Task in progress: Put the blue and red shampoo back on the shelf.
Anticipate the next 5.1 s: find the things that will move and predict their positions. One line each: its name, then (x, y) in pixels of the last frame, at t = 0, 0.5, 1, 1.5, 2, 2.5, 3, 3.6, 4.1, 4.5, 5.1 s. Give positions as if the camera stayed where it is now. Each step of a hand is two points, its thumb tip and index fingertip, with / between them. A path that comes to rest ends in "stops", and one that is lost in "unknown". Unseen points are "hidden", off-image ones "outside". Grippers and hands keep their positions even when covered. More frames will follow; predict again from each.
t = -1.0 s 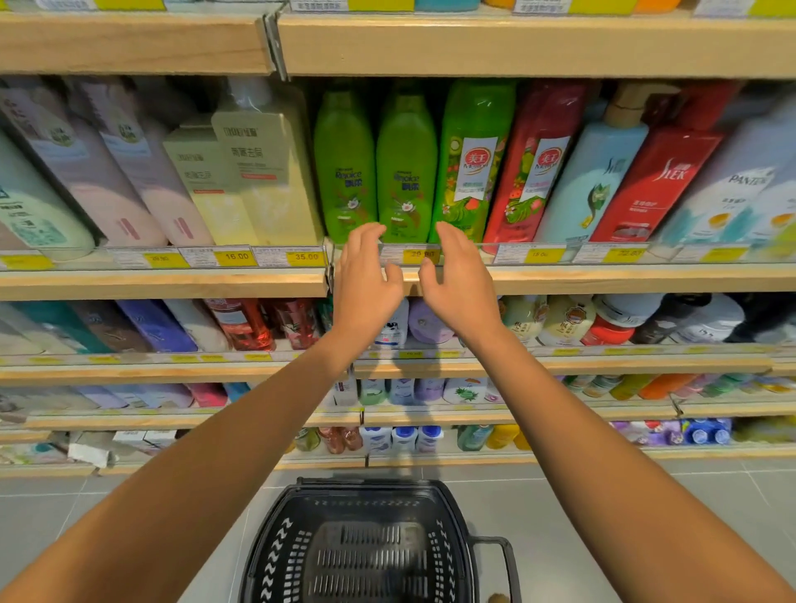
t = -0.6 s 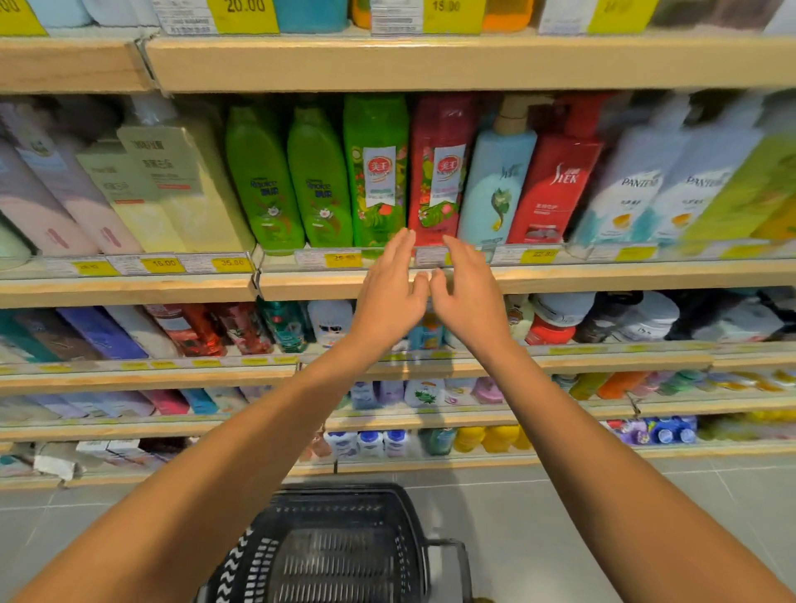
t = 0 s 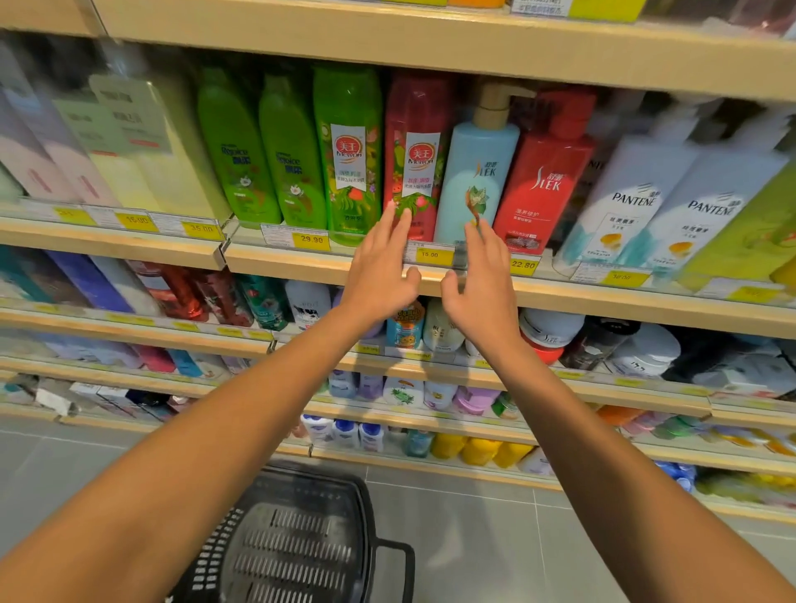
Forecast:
red SLEK pump bottle: (546, 187) (546, 187) (546, 187) (546, 187) (546, 187) (546, 187) (543, 185) (547, 185) (551, 184) (554, 182) (575, 176)
left hand: (415, 268)/(407, 207) (416, 256)/(398, 197) (413, 253)/(395, 198) (438, 254)/(432, 199) (469, 258)/(482, 216) (473, 258)/(483, 213) (487, 261)/(492, 222) (516, 253)/(508, 206) (514, 250)/(507, 204) (519, 250)/(511, 205) (461, 224)/(445, 178)
right hand: (451, 269)/(469, 224) (454, 267)/(474, 220) (455, 261)/(475, 215) (479, 252)/(497, 207) (532, 262)/(544, 216) (538, 253)/(555, 216) (526, 225)/(556, 213) (528, 228)/(555, 211) (545, 231)/(564, 208) (553, 228)/(571, 205) (504, 166)/(519, 155)

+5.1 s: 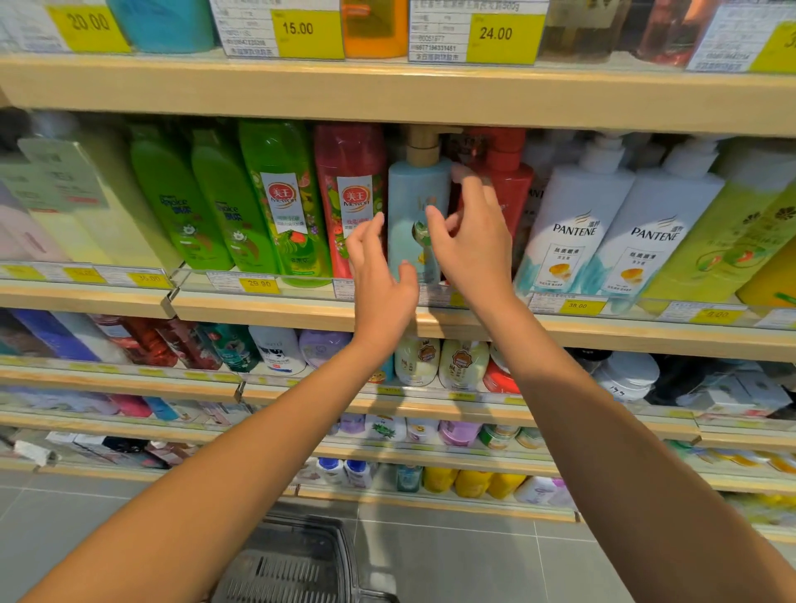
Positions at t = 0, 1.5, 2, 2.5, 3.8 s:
left hand: (401, 263)/(382, 218) (406, 263)/(390, 214) (484, 296)/(482, 259) (555, 286)/(532, 242) (536, 310)/(537, 285)
right hand: (434, 205)/(451, 192) (440, 219)/(440, 188) (534, 273)/(530, 250) (645, 285)/(681, 258) (572, 308)/(566, 280)

